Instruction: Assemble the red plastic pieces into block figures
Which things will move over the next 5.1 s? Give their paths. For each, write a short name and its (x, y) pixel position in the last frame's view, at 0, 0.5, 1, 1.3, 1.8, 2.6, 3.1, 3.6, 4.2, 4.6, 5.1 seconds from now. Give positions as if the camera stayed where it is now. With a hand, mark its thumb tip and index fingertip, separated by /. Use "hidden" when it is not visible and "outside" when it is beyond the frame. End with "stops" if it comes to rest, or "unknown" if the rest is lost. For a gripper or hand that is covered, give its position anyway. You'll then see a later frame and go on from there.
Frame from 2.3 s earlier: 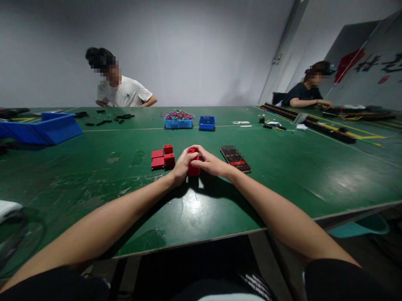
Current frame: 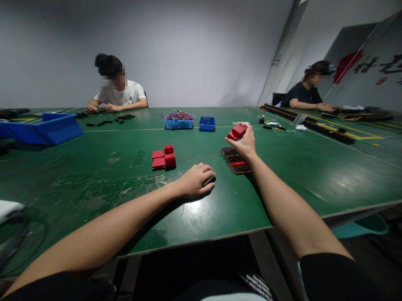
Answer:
assembled red block figure: (237, 133) (249, 141) (244, 143) stops
red U-shaped plastic base: (170, 157) (170, 157) (170, 157) (170, 157) (170, 157) (169, 154) (202, 163) (202, 159) (203, 156) (201, 159) (199, 158)
left hand: (214, 186)/(216, 181) (214, 184)/(216, 179) (214, 184)/(216, 179) (213, 185)/(216, 180) (212, 183)/(214, 179) (194, 163)/(188, 152) (208, 175)/(210, 162) (204, 169)/(203, 162) (195, 167)/(200, 159) (198, 159)/(196, 165) (194, 157)/(196, 161)
right hand: (227, 139)/(242, 126) (239, 144)/(257, 137) (236, 140)/(251, 132) (215, 143)/(216, 138) (204, 166)/(197, 162) (200, 167)/(197, 163) (205, 162)/(203, 159) (205, 160)/(203, 160) (201, 152)/(204, 156) (198, 156)/(199, 157) (199, 155)/(198, 158)

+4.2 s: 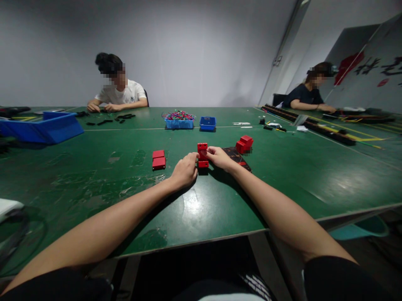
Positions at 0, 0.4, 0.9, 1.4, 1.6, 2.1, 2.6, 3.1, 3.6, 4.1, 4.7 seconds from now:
left hand: (195, 167)/(200, 159) (198, 159)/(196, 165) (194, 157)/(196, 162) stops
right hand: (201, 152)/(204, 157) (198, 156)/(199, 157) (199, 155)/(198, 158) (198, 155)/(197, 158) stops

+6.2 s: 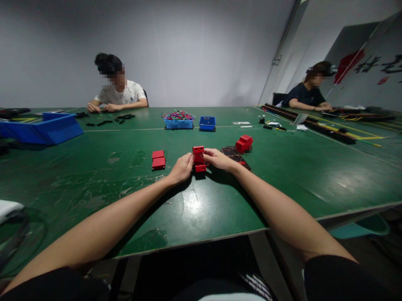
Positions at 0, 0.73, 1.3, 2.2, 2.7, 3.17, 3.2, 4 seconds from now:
red U-shaped plastic base: (199, 160) (200, 159) (199, 159) (200, 159) (202, 156) (204, 157) (204, 157) (197, 152)
left hand: (194, 156)/(196, 162) (194, 156)/(197, 161) (194, 156)/(197, 160) (195, 156)/(195, 164) (198, 156)/(196, 166) (199, 154)/(199, 151) (199, 155)/(199, 150) (189, 144)/(191, 154)
right hand: (199, 156)/(198, 159) (199, 156)/(197, 158) (199, 157)/(197, 158) (198, 155)/(197, 159) (200, 150)/(200, 155) (201, 152)/(201, 156) (201, 152)/(202, 157) (206, 142)/(201, 150)

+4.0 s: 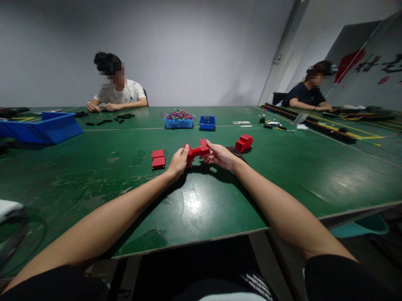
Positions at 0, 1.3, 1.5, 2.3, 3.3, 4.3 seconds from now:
right hand: (206, 142)/(201, 150) (205, 145)/(200, 154) (207, 143)/(201, 153) (201, 148)/(201, 147) (203, 145)/(201, 147) (197, 158)/(199, 153)

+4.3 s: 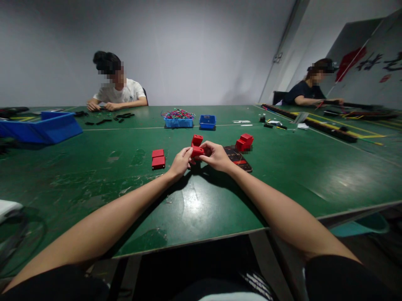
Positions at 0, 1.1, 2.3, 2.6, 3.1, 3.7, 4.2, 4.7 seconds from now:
red U-shaped plastic base: (197, 148) (200, 150) (199, 150) (199, 149) (198, 149) (198, 148) (195, 154) (197, 158)
flat red plastic block: (158, 153) (158, 154) (164, 152) (189, 151) (188, 152) (189, 153) (186, 153) (191, 153)
left hand: (194, 148)/(196, 150) (190, 157)/(180, 156) (187, 158)/(181, 154) (194, 164)/(197, 155) (192, 160)/(179, 154) (189, 157)/(186, 156) (191, 152)/(188, 150) (196, 157)/(195, 147)

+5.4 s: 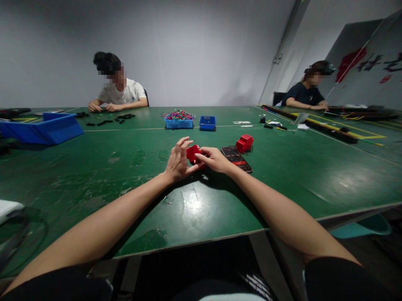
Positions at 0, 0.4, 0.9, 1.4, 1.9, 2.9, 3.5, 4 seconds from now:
flat red plastic block: (193, 153) (194, 153) (203, 150) (205, 146) (205, 145) (204, 146) (212, 145) (209, 146)
right hand: (196, 156)/(196, 160) (197, 154)/(196, 157) (204, 143)/(203, 147) (207, 139)/(206, 143) (207, 144)/(207, 142) (202, 154)/(206, 141) (214, 131)/(210, 143) (205, 144)/(207, 137)

